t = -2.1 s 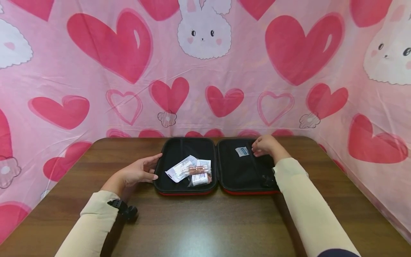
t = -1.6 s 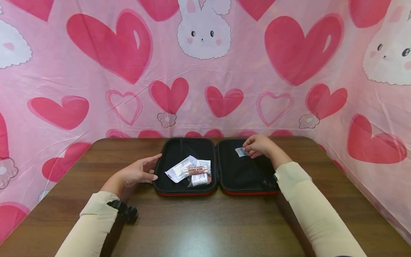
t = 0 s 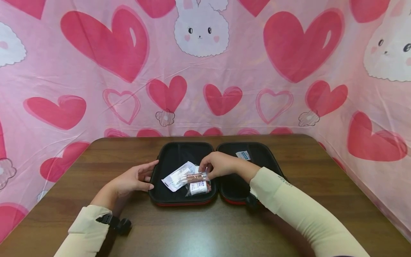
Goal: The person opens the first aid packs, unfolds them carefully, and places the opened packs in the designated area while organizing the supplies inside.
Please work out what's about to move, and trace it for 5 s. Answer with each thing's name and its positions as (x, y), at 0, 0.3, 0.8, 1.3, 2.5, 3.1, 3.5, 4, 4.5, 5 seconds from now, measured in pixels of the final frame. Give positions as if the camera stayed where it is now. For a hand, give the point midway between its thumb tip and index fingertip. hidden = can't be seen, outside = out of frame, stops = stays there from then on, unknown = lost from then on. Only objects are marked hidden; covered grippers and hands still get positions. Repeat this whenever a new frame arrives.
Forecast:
clear pack of brown cotton swabs: (195, 178) (195, 178) (198, 174) (207, 168) (258, 156) (273, 159) (270, 162) (264, 164) (254, 165) (249, 167)
right hand: (203, 178) (204, 181) (207, 176) (216, 170) (269, 156) (285, 158) (282, 161) (277, 162) (266, 164) (262, 167)

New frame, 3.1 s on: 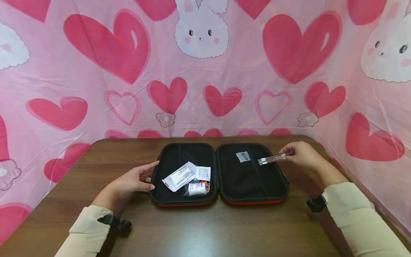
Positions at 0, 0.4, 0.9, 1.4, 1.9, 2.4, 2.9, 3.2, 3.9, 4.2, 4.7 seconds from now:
clear pack of brown cotton swabs: (272, 159) (269, 162) (264, 164) (254, 165) (248, 167) (245, 168) stops
right hand: (284, 158) (281, 161) (276, 162) (265, 164) (261, 167) (259, 168) (257, 168) (258, 167) (242, 162) (230, 166) (209, 179)

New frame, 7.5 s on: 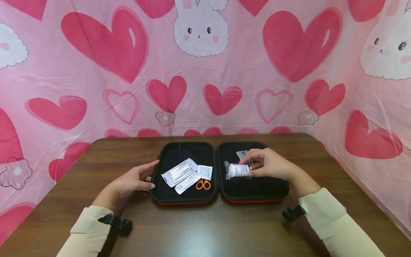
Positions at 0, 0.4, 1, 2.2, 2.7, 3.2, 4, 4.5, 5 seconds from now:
wrapped white gauze roll: (239, 170) (253, 167) (268, 165) (255, 176) (248, 175) (245, 173) stops
right hand: (244, 172) (260, 167) (277, 166) (263, 177) (260, 173) (257, 172) (259, 168) (241, 166) (226, 162)

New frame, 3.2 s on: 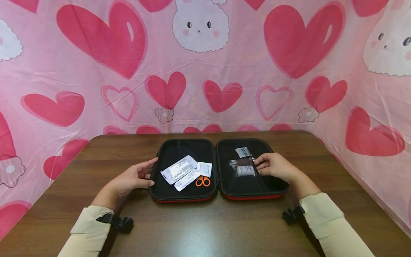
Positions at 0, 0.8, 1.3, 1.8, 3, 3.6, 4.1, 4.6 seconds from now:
small square wipe packet: (204, 169) (204, 169) (204, 169) (204, 169) (204, 170) (205, 170) (208, 164) (214, 162)
right hand: (257, 170) (259, 165) (241, 163) (226, 159) (201, 166) (202, 165) (207, 158) (215, 156)

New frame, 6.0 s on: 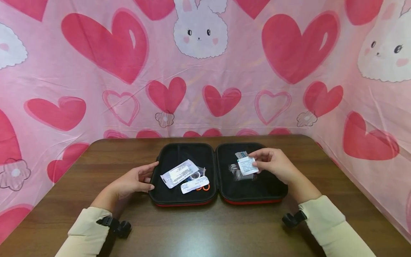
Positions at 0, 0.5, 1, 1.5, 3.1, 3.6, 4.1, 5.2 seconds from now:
small square wipe packet: (248, 166) (264, 171) (272, 183) (264, 186) (254, 190) stops
right hand: (252, 161) (268, 167) (275, 179) (267, 182) (262, 185) (265, 182) (275, 177) (279, 173)

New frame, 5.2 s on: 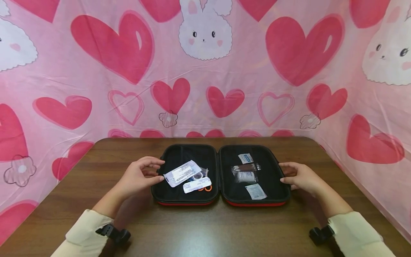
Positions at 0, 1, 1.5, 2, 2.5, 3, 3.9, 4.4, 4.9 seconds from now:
large white dressing packet: (182, 173) (183, 173) (183, 174) (175, 170) (169, 168) (159, 162) (163, 156) stops
left hand: (162, 172) (174, 170) (176, 175) (170, 167) (162, 164) (156, 157) (158, 150) stops

